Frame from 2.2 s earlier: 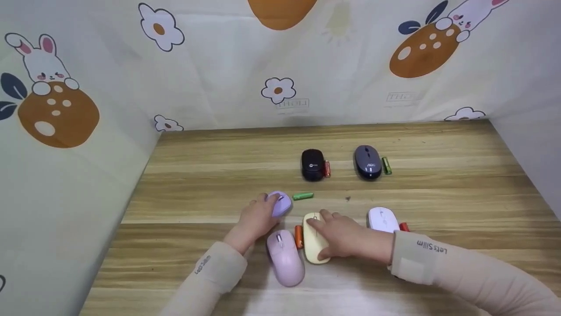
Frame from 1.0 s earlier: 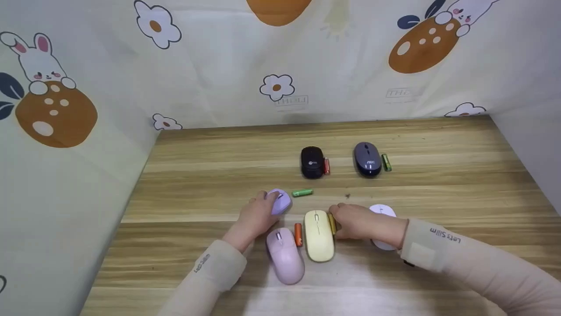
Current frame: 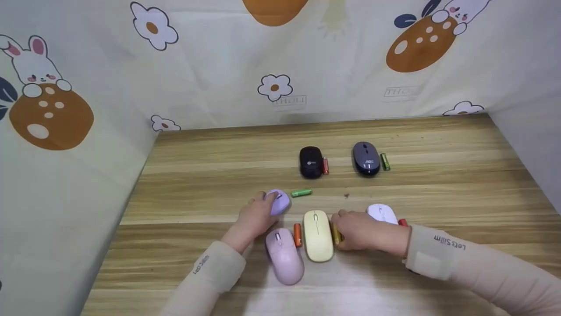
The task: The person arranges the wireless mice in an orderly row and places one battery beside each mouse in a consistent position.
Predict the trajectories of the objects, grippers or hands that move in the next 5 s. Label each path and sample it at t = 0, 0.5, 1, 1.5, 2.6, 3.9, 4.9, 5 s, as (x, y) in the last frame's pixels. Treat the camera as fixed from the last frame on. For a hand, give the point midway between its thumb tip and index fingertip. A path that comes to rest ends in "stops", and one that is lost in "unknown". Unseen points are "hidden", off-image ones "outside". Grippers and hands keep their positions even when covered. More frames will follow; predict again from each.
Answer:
lavender wireless mouse: (275, 203) (275, 203) (275, 203) (283, 202) (271, 207) (262, 187) (260, 169) (259, 167)
left hand: (275, 208) (275, 208) (274, 208) (283, 193) (274, 201) (264, 190) (262, 171) (261, 169)
right hand: (337, 239) (337, 242) (338, 238) (371, 221) (375, 229) (375, 232) stops

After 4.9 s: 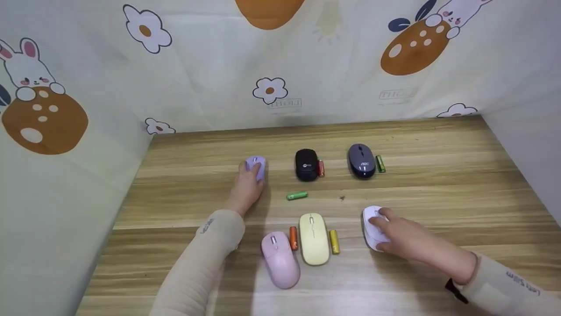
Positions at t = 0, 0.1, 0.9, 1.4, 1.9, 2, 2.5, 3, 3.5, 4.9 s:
left hand: (257, 174) (257, 172) (255, 167) (254, 167) (255, 164) (260, 166) (289, 198) (291, 198) (287, 193) (267, 178)

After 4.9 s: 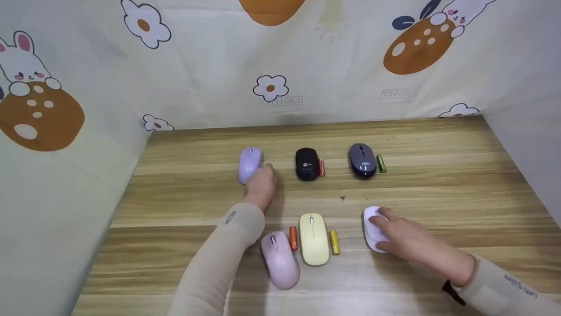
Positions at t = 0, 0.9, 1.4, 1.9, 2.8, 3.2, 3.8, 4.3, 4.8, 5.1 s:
pink wireless mouse: (280, 260) (280, 260) (280, 260) (280, 260) (282, 259) (275, 253) (255, 238) (247, 229) stops
left hand: (267, 177) (266, 174) (267, 173) (272, 225) (284, 260) (275, 255) (255, 240) (247, 230) stops

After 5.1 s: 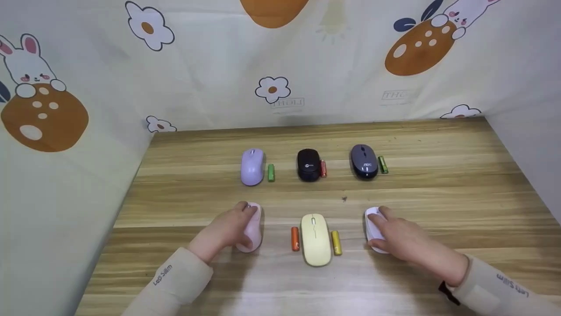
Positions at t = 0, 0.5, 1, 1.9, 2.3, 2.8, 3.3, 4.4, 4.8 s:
left hand: (250, 229) (249, 228) (250, 228) (293, 241) (290, 242) (274, 239) (266, 234) stops

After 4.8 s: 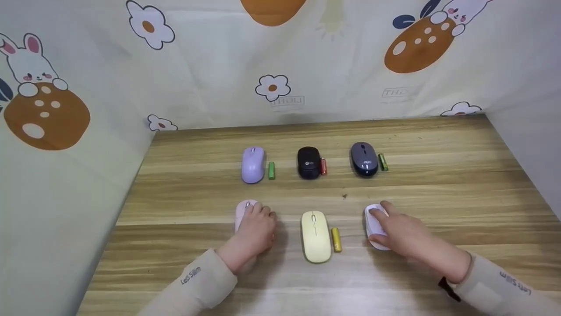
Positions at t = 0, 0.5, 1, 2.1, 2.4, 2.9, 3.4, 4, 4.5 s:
left hand: (267, 230) (298, 239) (311, 239) (310, 233) stops
right hand: (367, 226) (366, 226) (369, 224) (347, 228) (337, 240) (329, 243) (331, 244) (331, 232) (329, 233)

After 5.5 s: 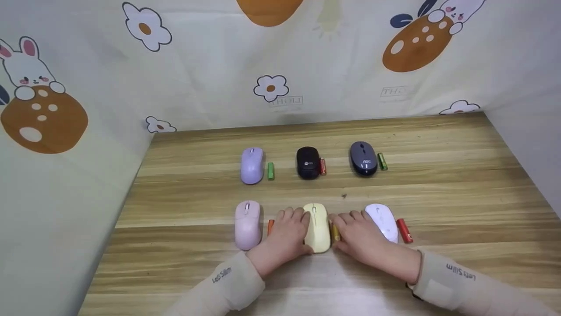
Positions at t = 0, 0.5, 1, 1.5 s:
left hand: (306, 233) (261, 206) (229, 200) (233, 198)
right hand: (330, 232) (386, 193) (357, 227) (332, 233)

